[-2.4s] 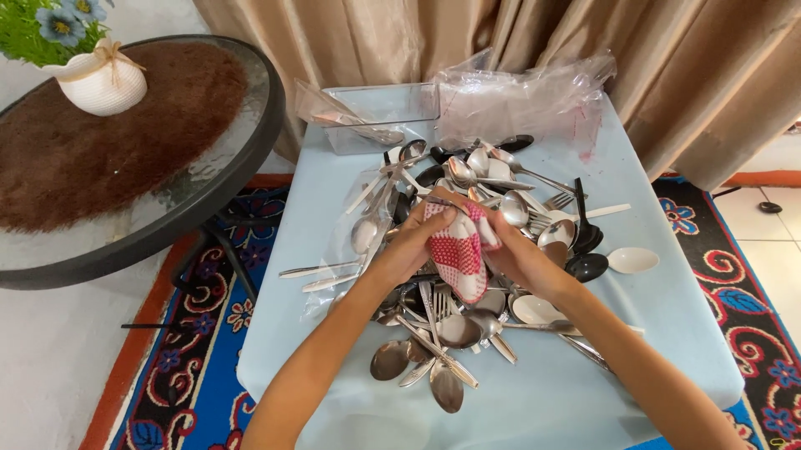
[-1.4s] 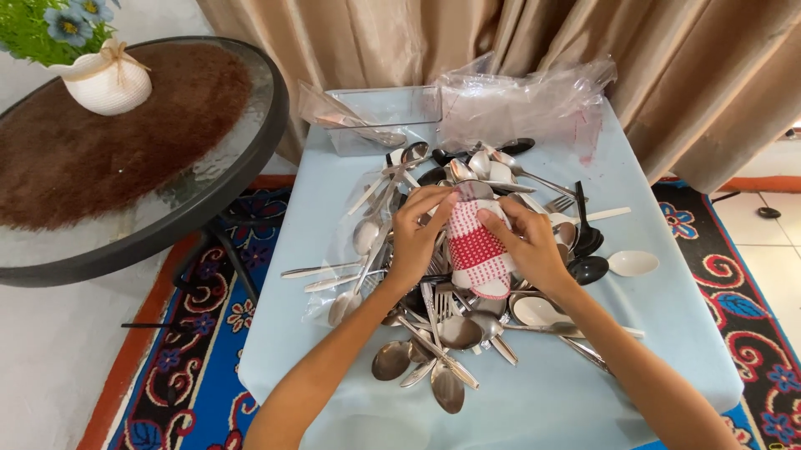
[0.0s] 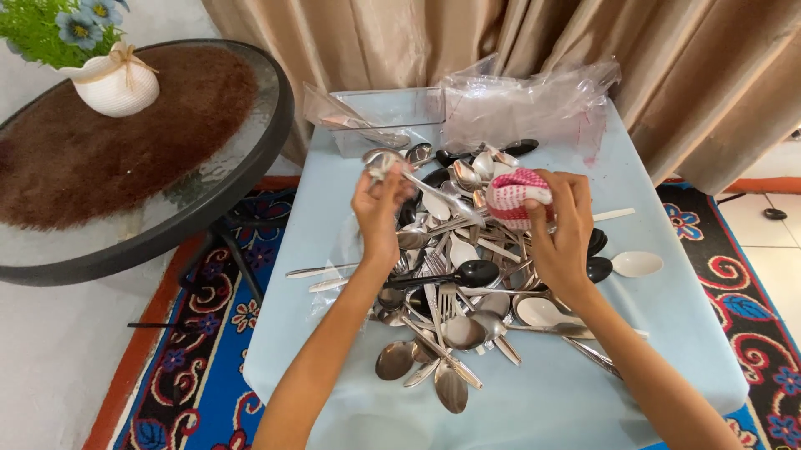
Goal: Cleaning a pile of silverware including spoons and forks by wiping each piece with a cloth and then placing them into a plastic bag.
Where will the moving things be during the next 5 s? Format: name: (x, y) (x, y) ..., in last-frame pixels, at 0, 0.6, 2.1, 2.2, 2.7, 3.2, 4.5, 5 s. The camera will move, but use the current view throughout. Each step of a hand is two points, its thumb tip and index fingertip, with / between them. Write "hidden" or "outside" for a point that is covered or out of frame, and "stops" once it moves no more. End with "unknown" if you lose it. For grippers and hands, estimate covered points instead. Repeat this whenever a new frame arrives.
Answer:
red and white checkered cloth: (516, 198) (478, 212) (488, 228) (486, 228) (530, 192) (530, 194) (535, 203) (527, 206)
stainless steel spoon: (416, 183) (442, 194) (419, 181) (411, 180) (455, 174) (491, 214) (496, 224) (487, 214)
left hand: (395, 170)/(388, 165) (450, 191)/(441, 176) (441, 189)/(463, 189) (429, 182)/(449, 193) (451, 204)/(461, 221) (483, 238)/(485, 259) (489, 243)/(489, 263) (461, 226)/(463, 229)
right hand: (532, 195)/(532, 169) (497, 225)/(492, 213) (472, 239)/(488, 236) (474, 241)/(489, 237) (564, 164)/(505, 167) (559, 177)/(512, 187) (502, 204)/(520, 190) (515, 205)/(516, 195)

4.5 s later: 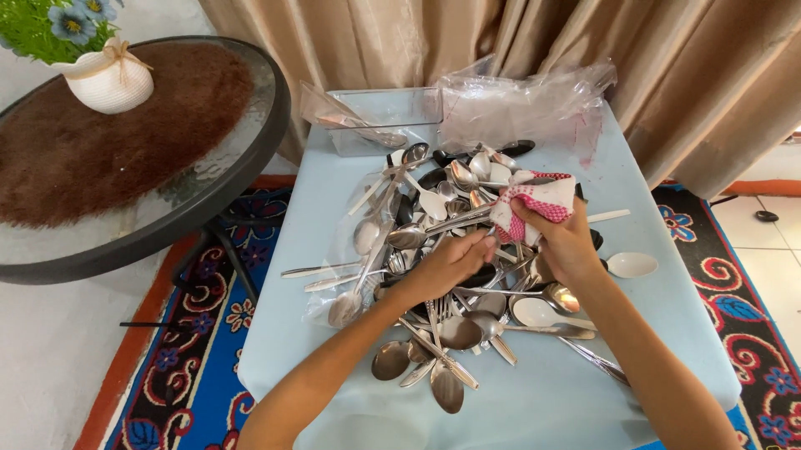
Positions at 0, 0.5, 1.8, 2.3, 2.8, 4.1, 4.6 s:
red and white checkered cloth: (533, 204) (525, 207) (530, 210) (542, 191) (523, 192) (516, 212) (553, 189)
stainless steel spoon: (494, 225) (485, 214) (498, 200) (492, 198) (489, 200) (486, 228) (490, 214)
left hand: (487, 244)/(487, 263) (459, 226)/(461, 229) (489, 241)/(491, 265) (473, 228)/(482, 250) (476, 225)/(480, 250) (487, 247)/(484, 258) (466, 231)/(467, 232)
right hand: (501, 204)/(518, 191) (513, 206)/(514, 196) (506, 202)/(508, 196) (545, 166)/(527, 167) (532, 184)/(497, 182) (500, 211)/(509, 199) (519, 196)/(527, 193)

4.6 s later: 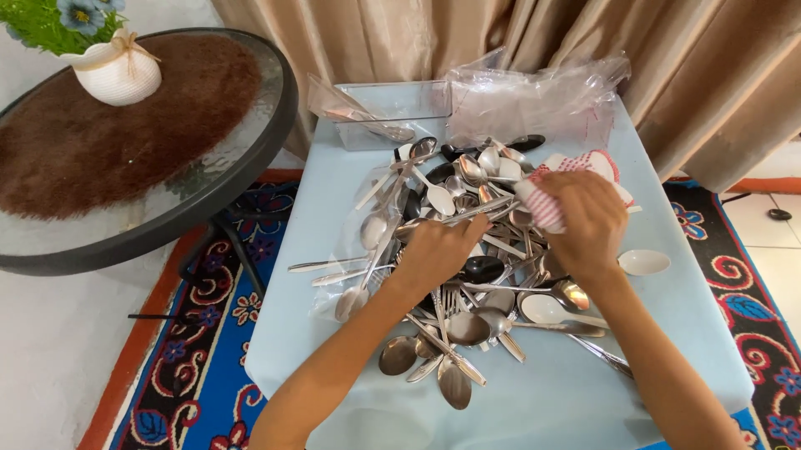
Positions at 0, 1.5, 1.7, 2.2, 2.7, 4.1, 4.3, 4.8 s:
red and white checkered cloth: (563, 185) (551, 194) (542, 205) (539, 207) (550, 200) (551, 197) (551, 196) (560, 202)
left hand: (474, 227)/(474, 228) (472, 232)/(481, 231) (487, 235)/(479, 238) (494, 241)/(495, 240) (490, 237)/(483, 255) (484, 244)/(484, 256) (485, 241)/(482, 256) (489, 250)/(490, 262)
right hand: (528, 192)/(536, 189) (507, 212)/(497, 210) (527, 211)/(528, 192) (523, 194)/(538, 185) (521, 201)/(543, 181) (525, 202)/(552, 184) (535, 200)/(555, 181) (542, 189)/(565, 202)

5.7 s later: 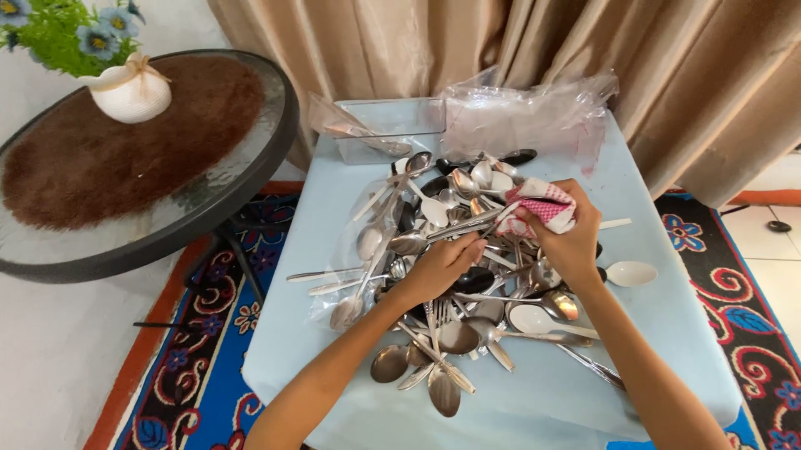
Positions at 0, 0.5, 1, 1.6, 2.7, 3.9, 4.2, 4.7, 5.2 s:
red and white checkered cloth: (538, 207) (532, 219) (505, 230) (495, 246) (495, 242) (486, 226) (479, 230) (466, 217) (462, 224)
stainless steel spoon: (496, 224) (478, 252) (473, 279) (454, 278) (508, 199) (499, 210) (496, 212) (494, 211) (486, 214)
left hand: (479, 245)/(476, 264) (462, 217)/(483, 224) (493, 265)/(484, 213) (483, 241)/(478, 222) (485, 238)/(481, 233) (483, 243)/(487, 211) (474, 237)/(485, 211) (460, 224)/(467, 199) (459, 230)/(461, 206)
right hand: (513, 210)/(538, 195) (507, 210)/(524, 202) (489, 220)/(498, 214) (507, 214)/(506, 209) (511, 202)/(505, 217) (510, 231)/(499, 224) (501, 241)/(492, 227) (502, 230)/(497, 220) (502, 236)/(488, 221)

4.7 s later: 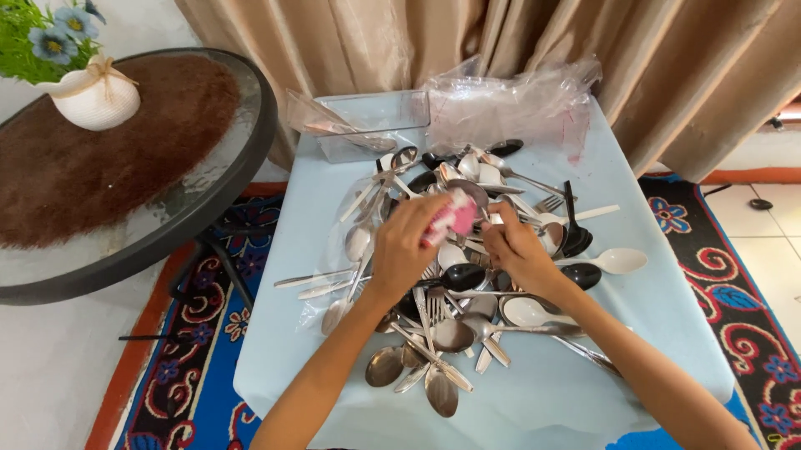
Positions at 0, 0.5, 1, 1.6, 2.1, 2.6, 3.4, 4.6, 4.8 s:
red and white checkered cloth: (452, 216) (448, 223) (440, 220) (455, 226) (423, 206) (440, 212) (448, 227) (461, 206) (451, 225)
stainless steel spoon: (481, 209) (472, 212) (473, 211) (484, 219) (475, 208) (476, 212) (467, 197) (551, 172) (470, 205)
left hand: (446, 223)/(452, 198) (445, 229)/(446, 204) (441, 223)/(428, 209) (451, 228)/(456, 195) (417, 197)/(413, 175) (430, 202)/(427, 175) (456, 220)/(433, 212) (446, 213)/(424, 219) (455, 224)/(436, 226)
right hand: (489, 228)/(484, 218) (489, 234)/(474, 219) (490, 228)/(478, 214) (498, 226)/(489, 226) (512, 204)/(508, 205) (499, 216)/(495, 216) (466, 217)/(479, 201) (538, 198)/(534, 195) (475, 232)/(477, 223)

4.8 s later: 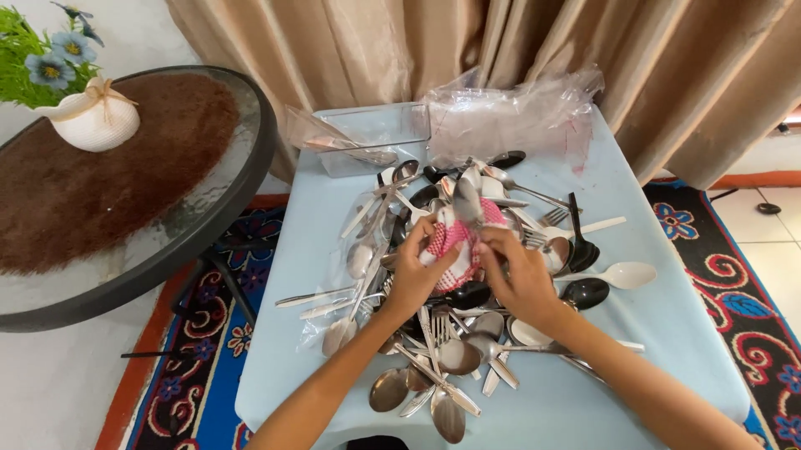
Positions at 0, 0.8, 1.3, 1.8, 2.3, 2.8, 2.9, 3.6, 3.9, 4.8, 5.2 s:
red and white checkered cloth: (456, 245) (469, 257) (446, 246) (469, 274) (482, 275) (485, 276) (484, 277) (507, 221) (499, 222) stops
stainless steel spoon: (474, 222) (449, 236) (415, 213) (447, 230) (450, 226) (433, 220) (432, 222) (465, 249) (464, 250) (464, 260) (473, 253)
left hand: (459, 245)/(440, 246) (474, 268)/(458, 225) (433, 224)/(423, 204) (464, 260)/(453, 229) (446, 224)/(456, 215) (439, 228)/(458, 221) (440, 227)/(456, 220) (464, 254)/(478, 257) (466, 251)/(473, 257) (467, 253)/(470, 271) (463, 249)/(469, 272)
right hand: (481, 251)/(482, 242) (480, 258)/(464, 247) (514, 233)/(514, 233) (487, 252)/(457, 235) (464, 258)/(460, 252) (467, 253)/(459, 257) (468, 255)/(459, 258) (528, 201)/(512, 185) (530, 207)/(510, 198) (493, 228)/(492, 216) (502, 222)/(499, 211)

